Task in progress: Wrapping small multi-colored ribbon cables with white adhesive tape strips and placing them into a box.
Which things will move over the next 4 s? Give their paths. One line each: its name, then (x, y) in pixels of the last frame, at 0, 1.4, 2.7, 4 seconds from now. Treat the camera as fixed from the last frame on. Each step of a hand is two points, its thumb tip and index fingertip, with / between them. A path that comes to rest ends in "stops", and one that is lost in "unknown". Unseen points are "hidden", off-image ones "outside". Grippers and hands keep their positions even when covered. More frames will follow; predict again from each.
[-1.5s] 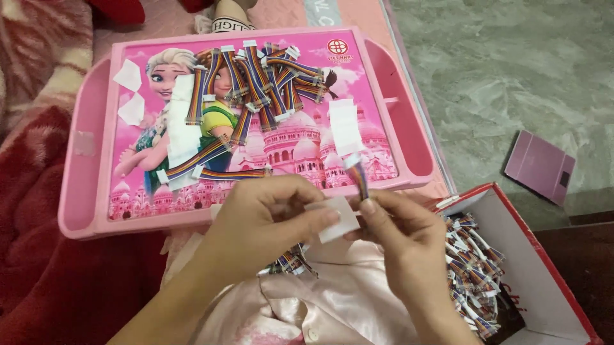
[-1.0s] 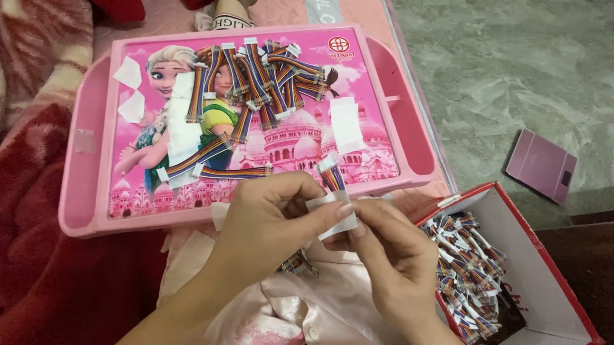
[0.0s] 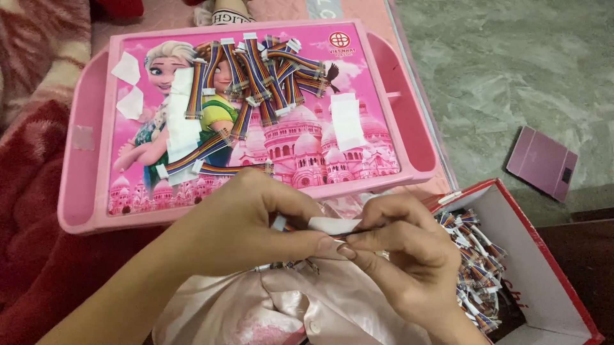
multi-colored ribbon cable: (326, 228) (315, 252) hidden hidden
white tape strip: (333, 225) (313, 253) hidden hidden
multi-colored ribbon cable: (233, 171) (233, 171) (242, 160) (351, 196)
left hand: (337, 249)/(334, 255) (317, 259)/(312, 244) (221, 161)/(227, 152) (344, 208)/(330, 214)
right hand: (345, 251)/(351, 243) (341, 253)/(324, 249) (459, 227)/(457, 226) (353, 218)/(344, 232)

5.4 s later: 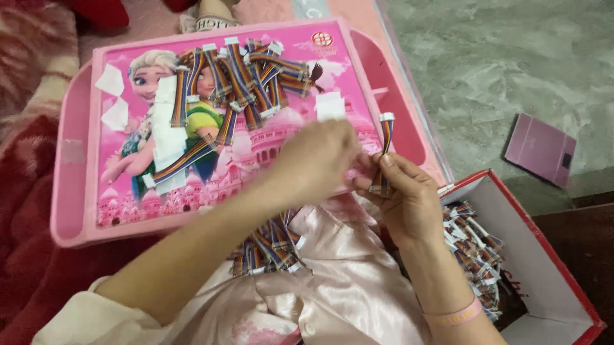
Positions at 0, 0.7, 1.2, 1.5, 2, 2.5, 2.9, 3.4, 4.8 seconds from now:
multi-colored ribbon cable: (386, 153) (388, 156) (361, 172) (332, 180) (327, 181) (321, 184) (301, 184) (287, 228) (299, 239)
white tape strip: hidden (356, 175) (324, 185) (330, 199) (327, 202) (319, 194) (303, 189) (304, 216) hidden
left hand: (324, 147)/(324, 143) (345, 172)/(339, 170) (322, 187)/(315, 193) (343, 198)/(324, 200) (342, 200)/(319, 206) (337, 194)/(306, 208) (338, 190)/(300, 189) (300, 273)/(311, 241) (292, 232)/(281, 245)
right hand: (384, 158)/(374, 156) (386, 159)/(378, 158) (364, 189)/(353, 174) (344, 203)/(335, 186) (339, 205)/(334, 187) (347, 214)/(328, 192) (331, 219)/(329, 206) (327, 237)/(326, 229) (314, 257)/(312, 235)

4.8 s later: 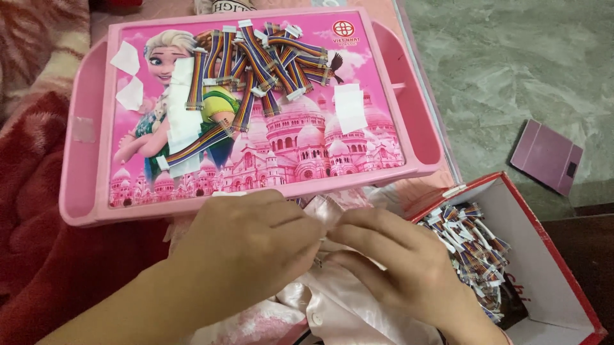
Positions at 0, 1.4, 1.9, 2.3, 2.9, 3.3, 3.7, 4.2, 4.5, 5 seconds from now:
multi-colored ribbon cable: (324, 240) (358, 202) (434, 218) hidden hidden hidden hidden hidden hidden hidden
white tape strip: hidden (358, 201) (436, 218) hidden hidden hidden hidden hidden hidden hidden
multi-colored ribbon cable: (195, 148) (195, 148) (205, 135) (279, 157) (338, 215) (330, 215) (330, 230) (401, 155) (398, 152) (396, 152)
left hand: (311, 231)/(301, 244) (372, 207)/(377, 220) (214, 141)/(208, 125) (261, 148)/(280, 156) (325, 217)/(313, 201) (324, 190)/(330, 167) (329, 231)/(331, 235) (336, 113)/(338, 113) (337, 106)/(335, 110) (334, 112)/(330, 102)
right hand: (334, 257)/(334, 236) (361, 228)/(377, 213) (450, 232)/(441, 222) (434, 218)/(412, 220) (344, 224)/(333, 201) (336, 224)/(314, 239) (337, 242)/(317, 252) (398, 163)/(387, 160) (394, 160)/(384, 156) (391, 159)/(382, 153)

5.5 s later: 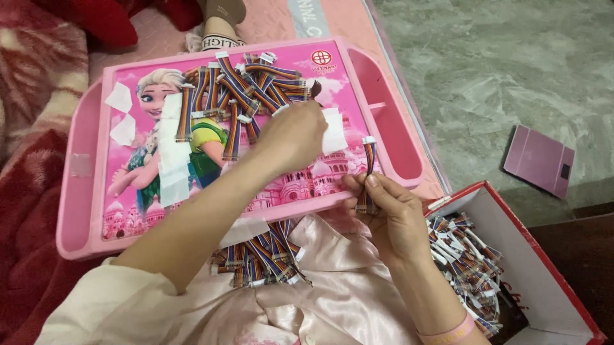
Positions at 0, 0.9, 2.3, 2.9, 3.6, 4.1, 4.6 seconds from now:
multi-colored ribbon cable: (369, 173) (359, 190) (312, 229) (306, 246) (304, 242) (308, 244) hidden
white tape strip: (334, 141) (319, 195) (311, 211) (306, 246) (302, 240) (309, 244) hidden
multi-colored ribbon cable: (233, 133) (233, 133) (233, 133) (233, 133) (233, 133) (233, 133) (225, 121)
left hand: (314, 139)/(311, 139) (327, 193)/(332, 152) (312, 240)/(310, 243) (313, 268)/(307, 258) (297, 239)/(280, 251) (302, 243)/(287, 247) (238, 123)/(221, 147)
right hand: (369, 178)/(360, 174) (363, 204)/(349, 203) (323, 238)/(327, 226) (322, 247)/(322, 238) (315, 249)/(308, 233) (321, 248)/(307, 236) (445, 250)/(474, 265)

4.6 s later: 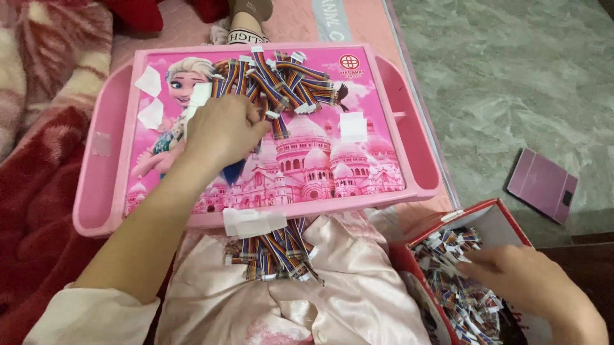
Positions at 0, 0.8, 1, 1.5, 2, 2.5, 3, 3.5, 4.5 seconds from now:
multi-colored ribbon cable: (257, 120) (346, 213) (360, 216) (400, 162) (403, 161) (401, 162) (401, 161) (402, 160) (412, 188)
white tape strip: (353, 130) (353, 130) (353, 130) (353, 130) (353, 130) (353, 130) (353, 130) (357, 132) (365, 199)
left hand: (269, 123)/(251, 145) (338, 219)/(344, 221) (349, 223)/(349, 228) (343, 120)/(339, 124) (338, 131)/(337, 124) (351, 135)/(346, 125) (345, 123)/(337, 121) (351, 135)/(340, 134) (365, 193)/(361, 185)
right hand: (459, 268)/(488, 286) (344, 232)/(334, 235) (351, 236)/(339, 241) (391, 169)/(383, 168) (391, 168)/(383, 166) (390, 169)/(381, 167) (389, 169)/(381, 166) (390, 167)/(381, 166) (400, 206)/(390, 207)

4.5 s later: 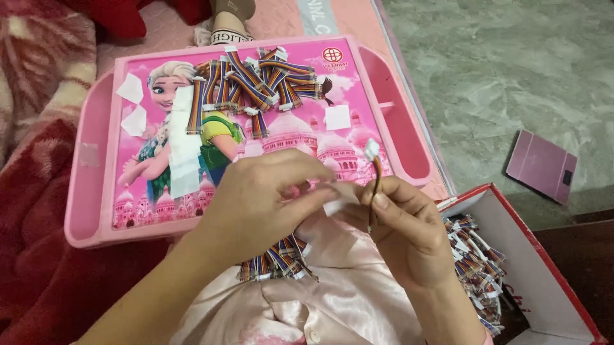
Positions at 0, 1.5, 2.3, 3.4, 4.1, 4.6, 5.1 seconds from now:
multi-colored ribbon cable: (376, 185) (314, 226) (335, 237) (332, 241) hidden hidden hidden
white tape strip: (341, 197) (329, 210) (324, 240) hidden hidden hidden hidden
multi-colored ribbon cable: (196, 105) (196, 105) (196, 105) (196, 105) (239, 136) (317, 199) (360, 173)
left hand: (337, 192)/(334, 183) (310, 265)/(324, 239) (322, 245)/(314, 245) (339, 256)/(308, 249) (235, 134)/(244, 140) (312, 208)/(316, 221) (329, 148)/(331, 148)
right hand: (377, 201)/(367, 203) (340, 239)/(344, 234) (340, 243)/(337, 232) (341, 253)/(331, 241) (385, 207)/(369, 193) (322, 214)/(307, 206) (362, 183)/(353, 185)

